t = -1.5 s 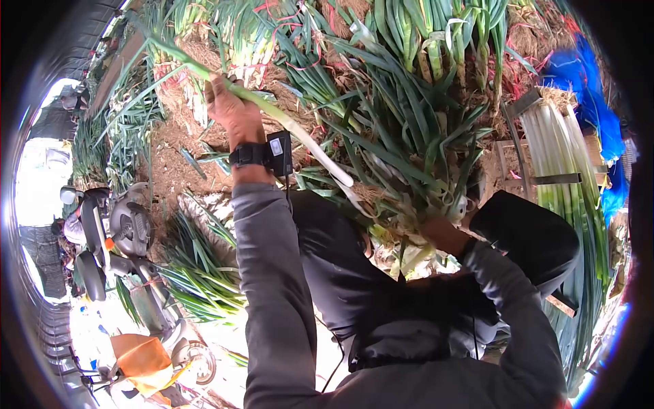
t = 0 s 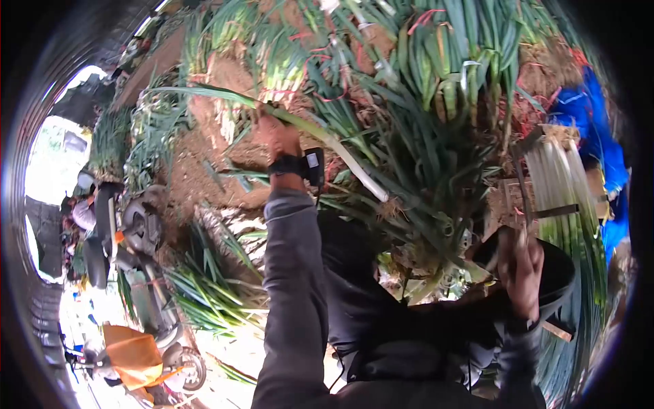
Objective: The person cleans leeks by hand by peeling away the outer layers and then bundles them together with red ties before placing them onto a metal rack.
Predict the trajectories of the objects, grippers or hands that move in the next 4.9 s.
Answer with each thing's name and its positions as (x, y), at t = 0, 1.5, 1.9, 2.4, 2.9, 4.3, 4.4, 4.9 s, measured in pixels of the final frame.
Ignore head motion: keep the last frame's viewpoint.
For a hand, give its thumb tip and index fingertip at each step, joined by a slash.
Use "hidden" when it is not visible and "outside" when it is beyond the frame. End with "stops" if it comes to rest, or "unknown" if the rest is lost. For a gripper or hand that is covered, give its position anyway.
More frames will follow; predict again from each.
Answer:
slender leek: (301, 124) (366, 102) (352, 116) (324, 117) (317, 90) (316, 111) (314, 111) (296, 130)
left hand: (278, 105)/(271, 108) (355, 74)/(357, 68) (320, 68)/(337, 67) (279, 72)/(297, 67) (294, 66)/(301, 63) (276, 75)/(292, 72) (275, 77)/(290, 75) (249, 106)/(261, 103)
right hand: (520, 235)/(503, 245) (373, 107)/(378, 100) (392, 121)/(399, 120) (418, 202)/(418, 191) (372, 158)/(369, 157) (402, 226)/(407, 213) (407, 225)/(411, 212) (460, 279)/(457, 265)

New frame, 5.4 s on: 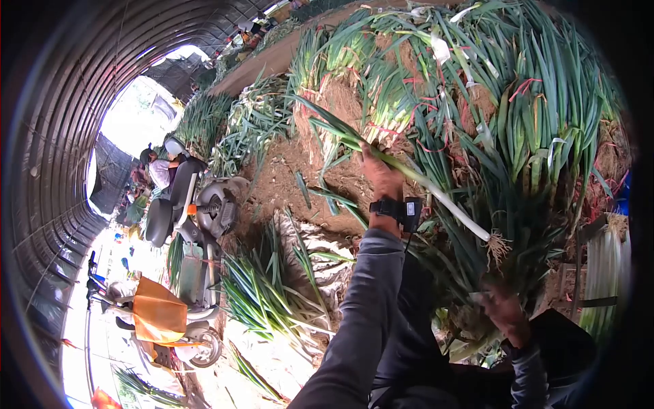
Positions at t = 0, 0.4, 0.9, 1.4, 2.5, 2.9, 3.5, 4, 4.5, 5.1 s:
slender leek: (403, 169) (402, 172) (410, 166) (499, 172) hidden hidden hidden hidden hidden hidden
thick leafy leek: (439, 176) (439, 176) (439, 176) (439, 176) (439, 176) (439, 176) (439, 176) (452, 174) stops
left hand: (358, 142)/(366, 141) (359, 147)/(368, 146) (369, 150)/(379, 151) (489, 168)/(495, 172) (525, 204)/(525, 204) (516, 193)/(518, 191) (438, 151)/(447, 150) (408, 151)/(417, 149) (408, 151)/(416, 150) (415, 152)/(422, 152)
right hand: (481, 304)/(483, 283) (478, 273)/(477, 274) (509, 309)/(506, 292) (519, 181)/(511, 174) unknown

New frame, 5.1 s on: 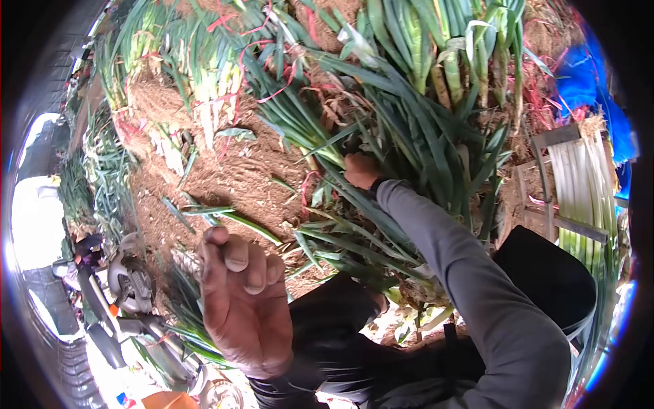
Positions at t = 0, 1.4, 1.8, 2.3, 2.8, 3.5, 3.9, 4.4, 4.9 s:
thick leafy leek: (329, 151) (412, 195) (376, 224) (347, 260) (354, 254) (450, 202) (414, 239) (168, 236) (162, 254)
red plastic tie loop: (274, 82) (301, 122) hidden (274, 185) (332, 248) (395, 215) (403, 190) (424, 287) (496, 174)
left hand: (198, 252)/(213, 233) (281, 205)/(289, 186) (277, 215)/(300, 164) (302, 238)/(299, 195) (329, 247)/(311, 211) (361, 290)/(360, 216) (348, 272)/(340, 185) (135, 256)/(146, 212) (163, 253)/(144, 261)
right hand: (347, 169)/(349, 166) (429, 222)/(440, 227) (409, 268)/(416, 236) (405, 292)/(402, 230) (433, 293)/(433, 263) (442, 234)/(440, 184) (410, 282)/(399, 210) (458, 234)/(463, 223) (535, 168)/(532, 180)

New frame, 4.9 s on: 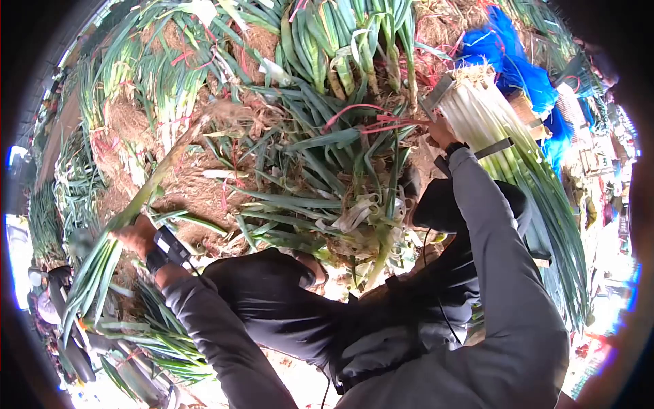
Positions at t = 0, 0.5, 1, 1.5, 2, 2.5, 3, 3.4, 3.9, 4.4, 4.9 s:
thick leafy leek: (131, 213) (144, 181) (151, 161) (162, 144) (166, 149) (182, 137) (192, 132) (205, 111) (176, 136) (184, 144) (153, 162)
red plastic tie loop: (368, 120) (346, 80) (301, 63) (280, 67) (299, 77) (356, 135) outside hidden hidden hidden hidden
left hand: (132, 211)/(115, 219) (146, 171)/(126, 174) (136, 156)/(137, 151) (144, 133)/(150, 128) (151, 140)/(148, 132) (166, 126)/(169, 121) (174, 117)/(182, 114) (190, 106)/(202, 95) (139, 126)/(165, 99) (143, 129)/(178, 103) (114, 153)/(140, 128)
right hand: (421, 120)/(423, 130) (358, 41)/(350, 50) outside (315, 4)/(313, 16) (321, 1)/(321, 11) (358, 224)/(356, 220) outside (267, 141)/(260, 129) (260, 166)/(252, 158) (249, 158)/(261, 164) (370, 232)/(375, 227)

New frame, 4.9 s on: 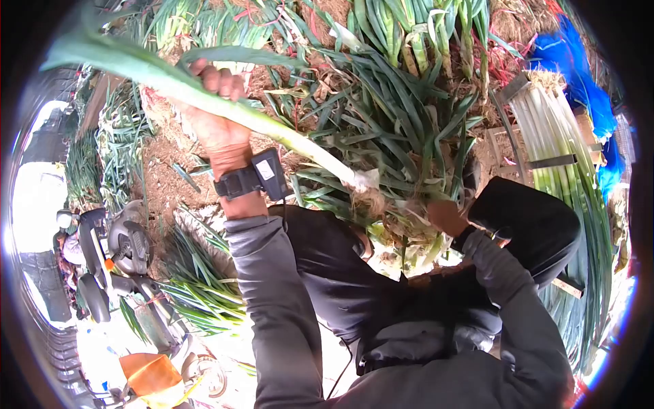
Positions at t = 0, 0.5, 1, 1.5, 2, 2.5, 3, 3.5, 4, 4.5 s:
thick leafy leek: (217, 104) (222, 122) (220, 109) (312, 78) (310, 65) (313, 67) (248, 72) (288, 61) (310, 66) (307, 67)
left hand: (170, 91)/(204, 67) (175, 101)/(198, 93) (185, 105)/(211, 95) (282, 47)/(307, 42) (291, 46)/(294, 41) (321, 47)/(305, 37) (243, 56)/(226, 49) (282, 49)/(263, 32) (286, 52)/(297, 45) (301, 53)/(301, 47)
right hand: (426, 217)/(432, 213) (369, 175)/(365, 178) (496, 174)/(489, 168) (331, 83)/(323, 69) (328, 82)/(331, 72) (348, 85)/(350, 79) (431, 179)/(430, 160) (310, 92)/(305, 59) (321, 76)/(322, 66) (375, 102)/(375, 90)

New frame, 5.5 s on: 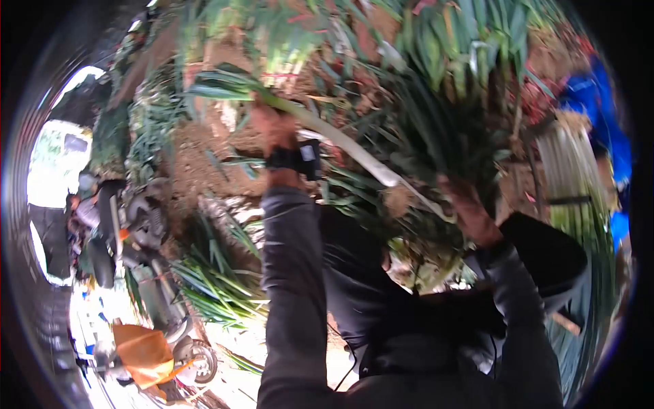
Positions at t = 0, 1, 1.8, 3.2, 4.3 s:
thick leafy leek: (286, 106) (285, 86) (302, 60) (273, 102) (307, 75)
left hand: (251, 93)/(264, 91) (249, 77)/(262, 67) (309, 58)/(312, 59) (245, 92)/(257, 92) (286, 53)/(288, 57)
right hand: (447, 204)/(444, 182) (433, 193)/(433, 179) (398, 143)/(401, 133) (509, 195)/(509, 197) (469, 149)/(472, 146)

